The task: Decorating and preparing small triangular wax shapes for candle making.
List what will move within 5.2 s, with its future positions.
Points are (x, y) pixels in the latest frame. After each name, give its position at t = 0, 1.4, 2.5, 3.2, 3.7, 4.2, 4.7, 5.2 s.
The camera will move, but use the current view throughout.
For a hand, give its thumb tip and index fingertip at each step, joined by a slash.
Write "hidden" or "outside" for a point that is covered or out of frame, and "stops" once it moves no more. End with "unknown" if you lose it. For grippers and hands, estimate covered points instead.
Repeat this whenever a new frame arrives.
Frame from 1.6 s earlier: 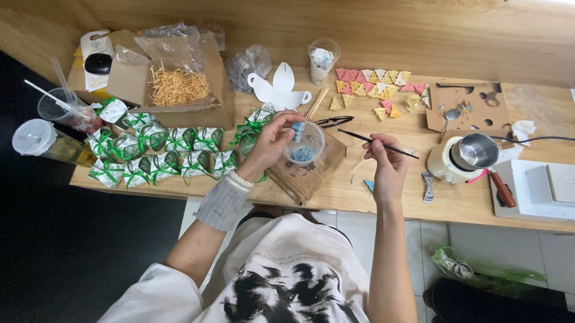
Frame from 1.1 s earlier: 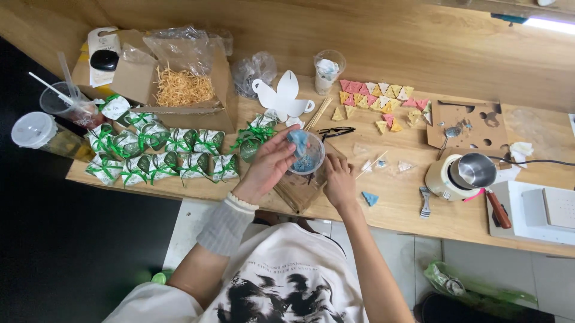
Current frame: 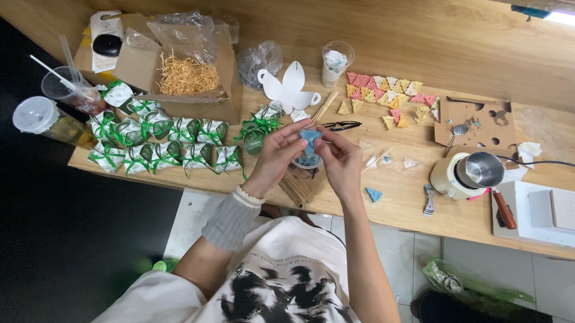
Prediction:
blue wax triangle: (310, 139) (312, 141) (313, 134) (314, 135) (313, 135) (312, 134) (301, 131) (300, 133)
clear plastic triangle mold: (310, 139) (310, 139) (313, 134) (314, 135) (313, 135) (312, 134) (301, 131) (300, 133)
left hand: (305, 142)/(310, 120) (309, 145)/(315, 118) (314, 145)/(316, 125) (314, 146)/(315, 127) (315, 146)/(315, 127) (312, 146)/(313, 126) (295, 134)/(300, 118) (292, 136)/(300, 121)
right hand: (318, 142)/(317, 129) (320, 137)/(315, 130) (316, 143)/(323, 139) (317, 143)/(323, 139) (318, 142)/(323, 138) (323, 142)/(327, 137) (347, 135)/(348, 135) (351, 147)/(353, 151)

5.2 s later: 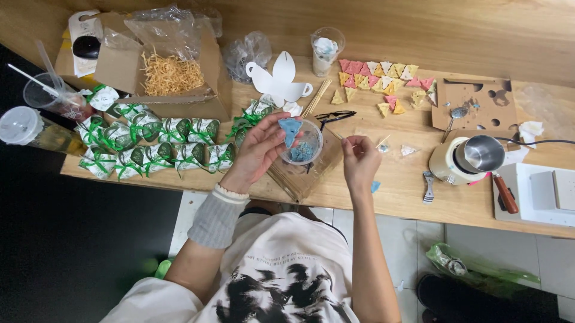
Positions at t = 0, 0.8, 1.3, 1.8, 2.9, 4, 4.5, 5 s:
blue wax triangle: (289, 129) (266, 140) (270, 141) (276, 140) (288, 134) (282, 128) stops
clear plastic triangle mold: (289, 129) (266, 140) (270, 141) (276, 140) (288, 134) (282, 128) stops
wooden skewer: (381, 143) (367, 151) (369, 149) (384, 152) (331, 143) (336, 137) (321, 150) (334, 147)
left hand: (282, 133)/(289, 116) (258, 143)/(263, 127) (264, 144)/(269, 129) (270, 147)/(272, 128) (289, 145)/(292, 121) (290, 140)/(289, 111) (291, 139)/(284, 114) (290, 138)/(283, 113)
right hand: (346, 139)/(347, 143) (360, 156)/(363, 166) (363, 154)/(363, 159) (367, 148)/(367, 150) (318, 140)/(315, 141) (319, 137)/(317, 139) (310, 142)/(310, 144) (322, 139)/(319, 143)

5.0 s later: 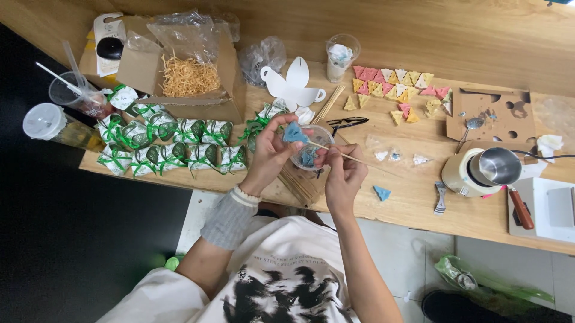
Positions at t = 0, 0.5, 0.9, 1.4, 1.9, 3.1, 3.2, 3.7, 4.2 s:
blue wax triangle: (294, 134) (297, 139) (300, 146) (306, 139) (314, 142) hidden hidden hidden hidden
clear plastic triangle mold: (294, 134) (297, 138) (300, 145) (305, 137) (310, 139) (305, 138) (304, 134) (309, 134) (315, 136)
wooden skewer: (350, 158) (356, 155) (332, 165) (328, 117) (335, 117) (344, 130) (361, 127) (360, 137) (363, 143)
left hand: (303, 145)/(297, 119) (305, 147)/(298, 125) (298, 150)/(304, 130) (298, 146)/(308, 128) (301, 147)/(313, 132) (307, 151)/(319, 127) (308, 149)/(320, 125) (310, 146)/(320, 124) (310, 145)/(326, 127)
right hand: (335, 146)/(332, 151) (333, 143)/(331, 146) (313, 150)/(314, 150) (318, 130)/(321, 129) (324, 132)/(327, 129) (337, 131)/(335, 132) (352, 125)/(346, 129) (336, 135)/(330, 136) (338, 135)/(332, 136)

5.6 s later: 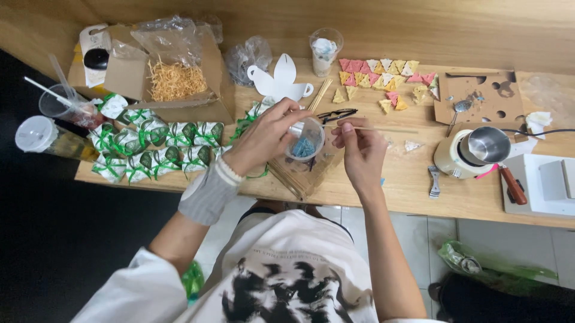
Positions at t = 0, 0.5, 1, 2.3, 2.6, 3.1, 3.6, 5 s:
clear plastic triangle mold: (296, 129) (286, 131) (285, 148) (370, 151) (370, 151) (370, 151) (370, 151) hidden
wooden skewer: (368, 128) (358, 132) (382, 151) (367, 135) stops
blue wax triangle: (382, 181) (382, 181) hidden (391, 182) (390, 192) (451, 180) (461, 201) (286, 189)
clear plastic cup with blue wax scraps: (304, 141) (304, 141) (304, 141) (304, 141) (304, 141) (304, 141) (304, 141) (398, 128)
left hand: (293, 134)/(309, 107) (290, 141)/(290, 116) (295, 162)/(288, 133) (397, 185)/(389, 166) (389, 202)/(382, 184) (453, 191)/(456, 161) (466, 212)/(463, 212) (261, 180)/(283, 172)
right hand: (352, 124)/(343, 125) (346, 132)/(347, 130) (381, 141)/(374, 154) (439, 206)/(435, 205) (427, 201)/(424, 200) (456, 183)/(444, 177) (472, 198)/(460, 194) (402, 138)/(406, 96)

